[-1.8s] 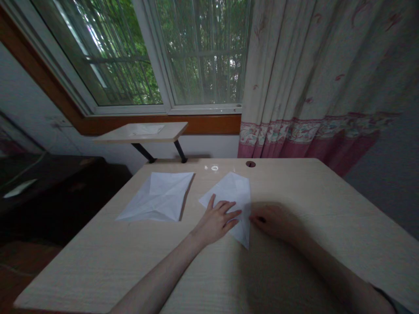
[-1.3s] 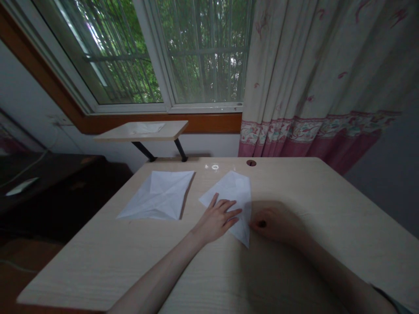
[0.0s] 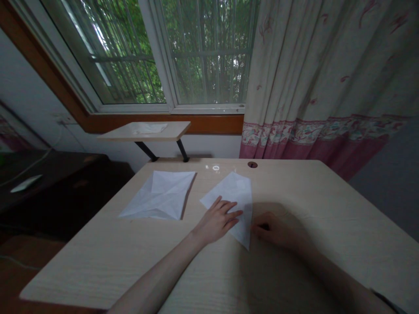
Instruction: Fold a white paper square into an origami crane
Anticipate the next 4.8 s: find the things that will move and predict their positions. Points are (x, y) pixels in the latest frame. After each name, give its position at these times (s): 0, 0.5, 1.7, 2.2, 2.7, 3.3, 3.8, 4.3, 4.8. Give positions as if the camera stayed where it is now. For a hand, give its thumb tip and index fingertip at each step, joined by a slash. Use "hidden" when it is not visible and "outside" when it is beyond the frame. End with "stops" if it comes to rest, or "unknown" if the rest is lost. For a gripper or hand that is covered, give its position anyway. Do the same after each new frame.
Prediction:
left hand: (238, 221)/(244, 214) (236, 218)/(241, 212) (238, 222)/(244, 216) (239, 223)/(244, 218) (237, 222)/(242, 218) (238, 219)/(239, 215) (238, 221)/(239, 221) (239, 225)/(239, 218) (238, 217)/(238, 215)
right hand: (252, 227)/(261, 239) (256, 207)/(254, 214) (254, 209)/(254, 216) (255, 209)/(253, 213) (254, 210)/(252, 213) (260, 208)/(251, 201) (254, 216)/(245, 213) (253, 213)/(247, 212) (255, 211)/(249, 210)

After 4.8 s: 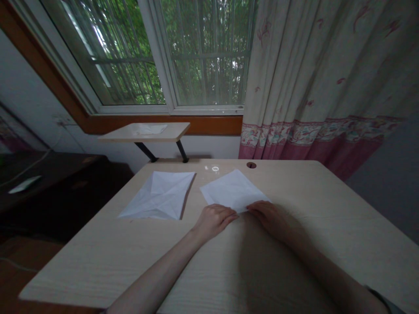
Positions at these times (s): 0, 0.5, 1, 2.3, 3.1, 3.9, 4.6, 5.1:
white folded paper square: (234, 194) (232, 194) (232, 194) (235, 195) (245, 201) stops
left hand: (237, 217)/(237, 215) (228, 205)/(227, 199) (236, 219)/(241, 216) (235, 219)/(241, 213) (230, 219)/(240, 213) (229, 216)/(237, 216) (227, 214)/(235, 214) (234, 215)/(234, 211)
right hand: (254, 211)/(247, 210) (255, 206)/(252, 210) (254, 207)/(250, 207) (254, 212)/(248, 207) (253, 217)/(253, 223) (255, 219)/(243, 214) stops

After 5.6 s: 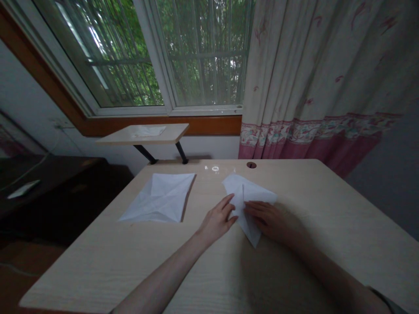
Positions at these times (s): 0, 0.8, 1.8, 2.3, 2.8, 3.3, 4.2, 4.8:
left hand: (235, 217)/(237, 212) (229, 210)/(233, 209) (234, 220)/(230, 216) (238, 228)/(232, 225) (242, 240)/(230, 235) (245, 252)/(231, 241) (237, 218)/(237, 221) (238, 222)/(240, 221)

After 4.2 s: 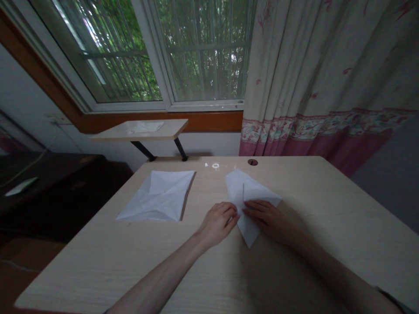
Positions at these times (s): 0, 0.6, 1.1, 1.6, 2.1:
white folded paper square: (249, 201) (248, 201) (247, 201) (244, 200) (241, 195)
left hand: (238, 217)/(237, 219) (239, 221)/(241, 220) (246, 238)/(246, 230) (247, 239)/(251, 233) (240, 221)/(242, 220)
right hand: (255, 217)/(243, 212) (256, 216)/(244, 211) (257, 214)/(244, 209) (256, 212)/(246, 205) (256, 210)/(247, 205)

